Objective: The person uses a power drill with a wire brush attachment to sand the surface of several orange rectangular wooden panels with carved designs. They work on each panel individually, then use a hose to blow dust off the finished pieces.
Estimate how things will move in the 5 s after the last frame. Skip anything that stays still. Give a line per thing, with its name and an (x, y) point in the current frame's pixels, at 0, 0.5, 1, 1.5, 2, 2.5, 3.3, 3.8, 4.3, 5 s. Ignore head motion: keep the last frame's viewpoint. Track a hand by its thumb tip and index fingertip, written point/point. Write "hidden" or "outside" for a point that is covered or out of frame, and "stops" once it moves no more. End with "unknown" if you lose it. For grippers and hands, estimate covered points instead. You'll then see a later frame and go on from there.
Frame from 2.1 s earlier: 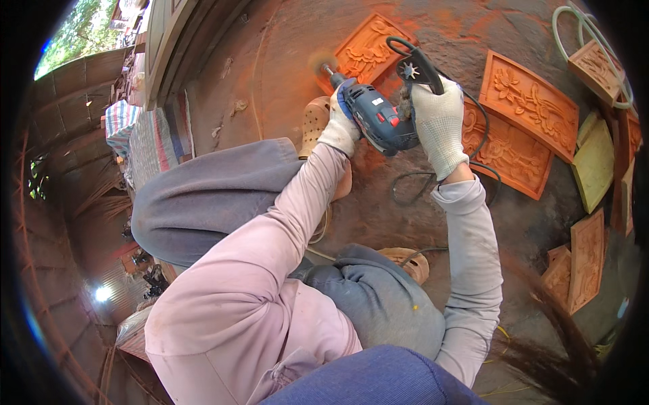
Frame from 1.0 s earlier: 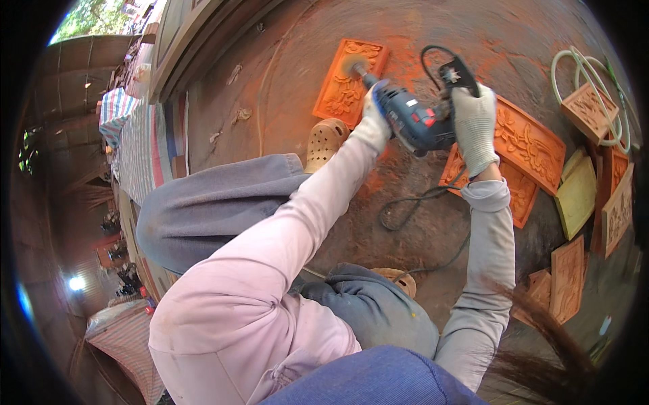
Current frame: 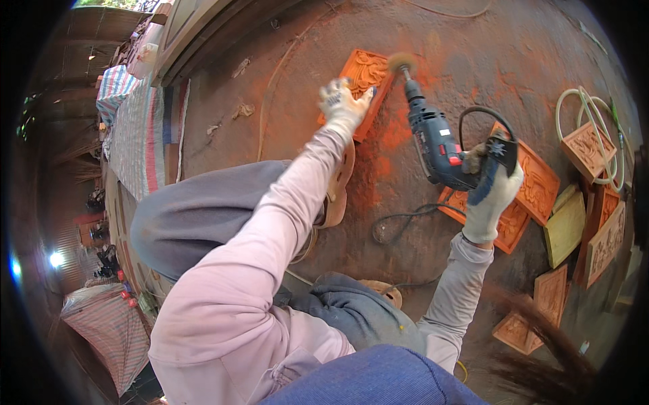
dark blue power drill with brush attachment: (436, 144) (506, 182) (456, 221) (392, 200) (393, 197) (391, 198) (435, 197) (502, 170) (504, 197) (481, 244)
orange carved wooden panel: (361, 91) (392, 139) (392, 133) stops
left hand: (373, 91)/(343, 78) (369, 156)/(386, 96) (404, 156)/(389, 138) (391, 149)/(397, 158) (393, 150)/(397, 157) (390, 147)/(393, 154) (421, 147)/(430, 156) (470, 137)/(485, 139) (473, 166)/(486, 171) (459, 202)/(471, 211)
right hand: (499, 144)/(484, 142) (565, 242)/(548, 234) (516, 285)/(499, 275) (458, 218)/(446, 222) (461, 230)/(446, 237) (459, 226)/(446, 234) (509, 205)/(498, 217) (558, 115)/(554, 122) (565, 147)/(559, 157) (554, 225)/(545, 232)

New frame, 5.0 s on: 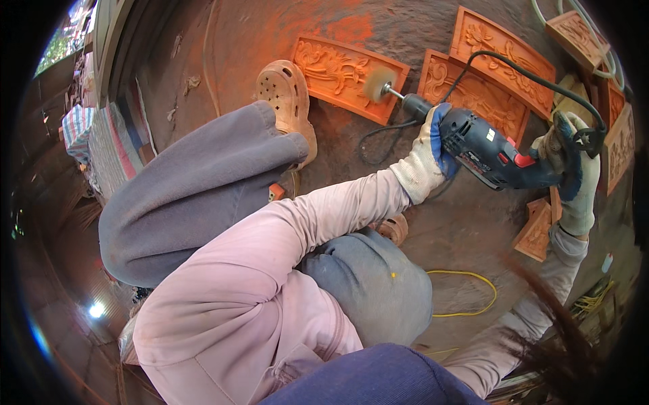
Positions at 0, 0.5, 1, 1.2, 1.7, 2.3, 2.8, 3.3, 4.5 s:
dark blue power drill with brush attachment: (479, 147) (472, 155) (467, 168) (480, 164) (436, 176) (462, 153) (422, 135) (419, 137) (386, 138)
orange carved wooden panel: (348, 77) (348, 77) (348, 77) (348, 77) (348, 77) (343, 40) (336, 50) stops
left hand: (441, 103)/(458, 111) (437, 111)/(457, 122) (445, 114)/(458, 123) (449, 110)/(467, 118) (391, 135)/(388, 129) (375, 56)/(332, 12) (407, 83)/(415, 86) (401, 84)/(410, 86) (372, 90)/(381, 92)
right hand: (562, 118)/(553, 127) (551, 139)/(545, 134) (548, 165)/(536, 170) (557, 165)/(543, 171) (505, 220)/(492, 214) (531, 235)/(514, 236) (491, 171)/(487, 155) (494, 166)/(480, 174) (461, 158)/(449, 156)

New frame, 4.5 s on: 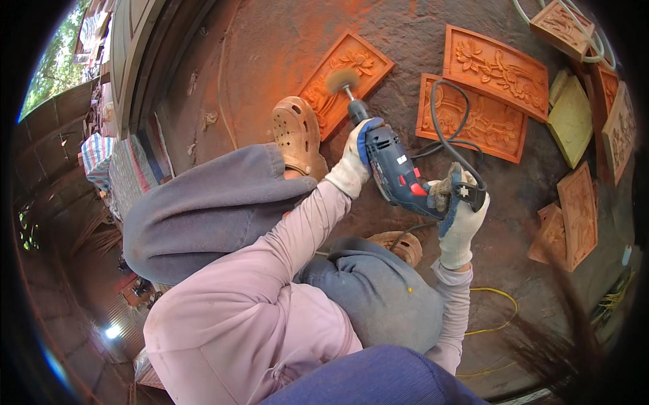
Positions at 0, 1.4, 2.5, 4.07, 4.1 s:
dark blue power drill with brush attachment: (391, 164) (373, 172) (394, 139) (447, 151) (448, 152)
orange carved wooden panel: (339, 84) (339, 84) (339, 84) (321, 76) (329, 76)
left hand: (375, 119)/(384, 120) (358, 122)/(366, 124) (375, 92)/(381, 97) (307, 58)/(299, 42) (312, 53)/(298, 38)
right hand: (462, 176)/(451, 176) (435, 189)/(423, 191) (453, 160)/(450, 154) (533, 205)/(512, 202) (531, 208)/(509, 201)

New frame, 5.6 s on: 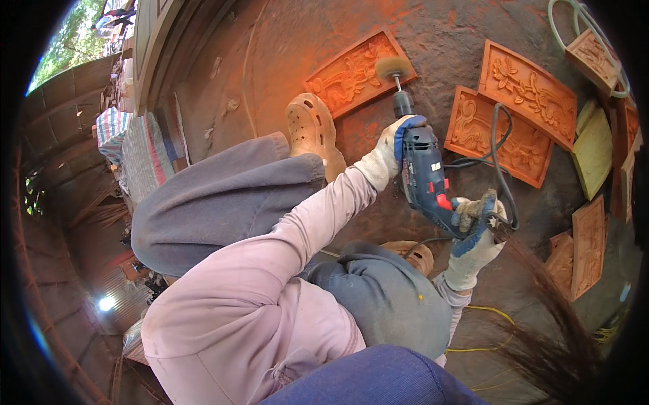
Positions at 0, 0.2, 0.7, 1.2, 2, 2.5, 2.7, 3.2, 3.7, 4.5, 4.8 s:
dark blue power drill with brush attachment: (424, 170) (402, 176) (454, 109) (450, 145) (399, 146) (409, 139) (412, 148) (480, 90) (456, 14) (500, 66) (497, 78)
left hand: (411, 119)/(420, 121) (389, 130)/(398, 129) (425, 66)/(433, 72) (430, 95)/(439, 99) (380, 97)/(386, 104) (394, 93)/(401, 97) (394, 102)/(400, 106) (442, 60)/(452, 61) (415, 15)/(428, 8) (454, 55)/(468, 50) (454, 61)/(471, 61)
right hand: (486, 204)/(478, 198) (470, 192)/(459, 206) (531, 86)/(523, 105) (527, 145)/(511, 156) (468, 144)/(456, 144) (473, 155)/(463, 154) (482, 157)/(475, 154) (538, 31)/(533, 44) outside outside (539, 3)/(547, 27)

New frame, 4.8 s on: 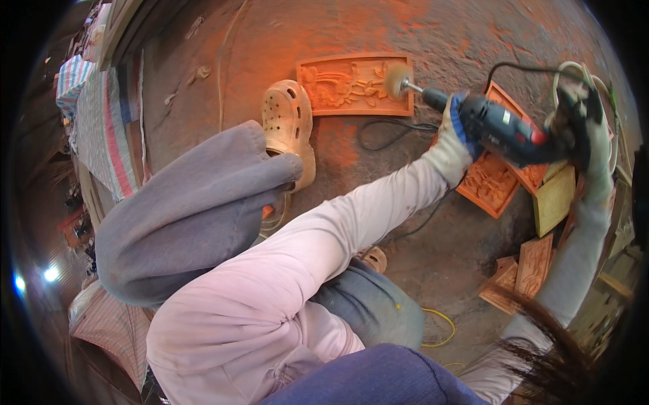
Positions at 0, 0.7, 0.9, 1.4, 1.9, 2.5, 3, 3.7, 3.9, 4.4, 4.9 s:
dark blue power drill with brush attachment: (497, 127) (360, 164) (371, 163) (452, 189) (477, 208) (388, 170) (375, 167) (413, 167) (463, 154) (459, 157) (383, 206)
orange carved wooden panel: (355, 85) (355, 85) (355, 85) (355, 85) (353, 57) (353, 83) stops
left hand: (458, 92)/(475, 99) (346, 111)/(356, 116) (359, 110)/(366, 117) (403, 109)/(382, 76) (367, 27)/(310, 32) (395, 114)/(395, 118) (375, 111)/(376, 120) (407, 106)/(409, 115) (439, 95)/(449, 106) (426, 111)/(440, 121) (374, 156)/(381, 160)
right hand: (570, 89)/(564, 108) (430, 179)/(416, 182) (436, 192)/(425, 188) (497, 252)/(485, 237) (513, 281)/(499, 271) (458, 219)/(429, 225) (449, 202)/(428, 210) (493, 198)/(475, 195) (547, 150)/(536, 157) (541, 136)/(532, 151) (449, 240)/(432, 243)

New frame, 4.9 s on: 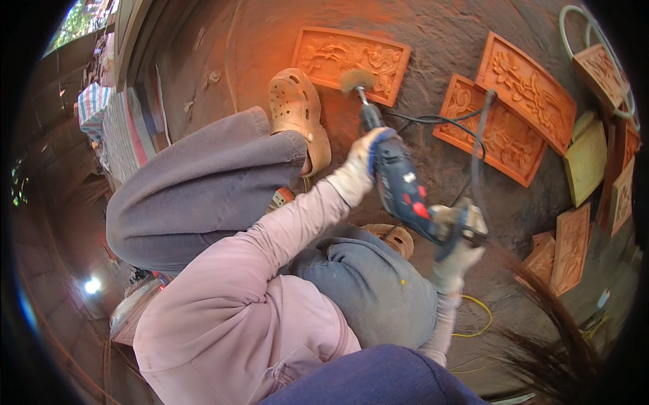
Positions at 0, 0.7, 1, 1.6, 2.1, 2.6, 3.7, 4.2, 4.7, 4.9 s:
dark blue power drill with brush attachment: (398, 180) (394, 164) (386, 164) (409, 145) (461, 54) (451, 44) (360, 129) (377, 144) (393, 156) (382, 155)
left hand: (385, 131)/(393, 134) (392, 110)/(397, 115) (382, 110)/(389, 114) (394, 93)/(399, 100) (411, 37)/(434, 33) (410, 36)/(431, 31) (349, 81)/(358, 91) (366, 88)/(375, 95) (381, 101)/(388, 106) (367, 103)/(376, 111)
right hand: (470, 211)/(452, 216) (456, 210)/(438, 218) (452, 206)/(431, 217) (491, 163)/(473, 175) outside outside (424, 150)/(419, 150) (442, 176)/(428, 177) (451, 199)/(438, 194) (440, 192)/(428, 189)

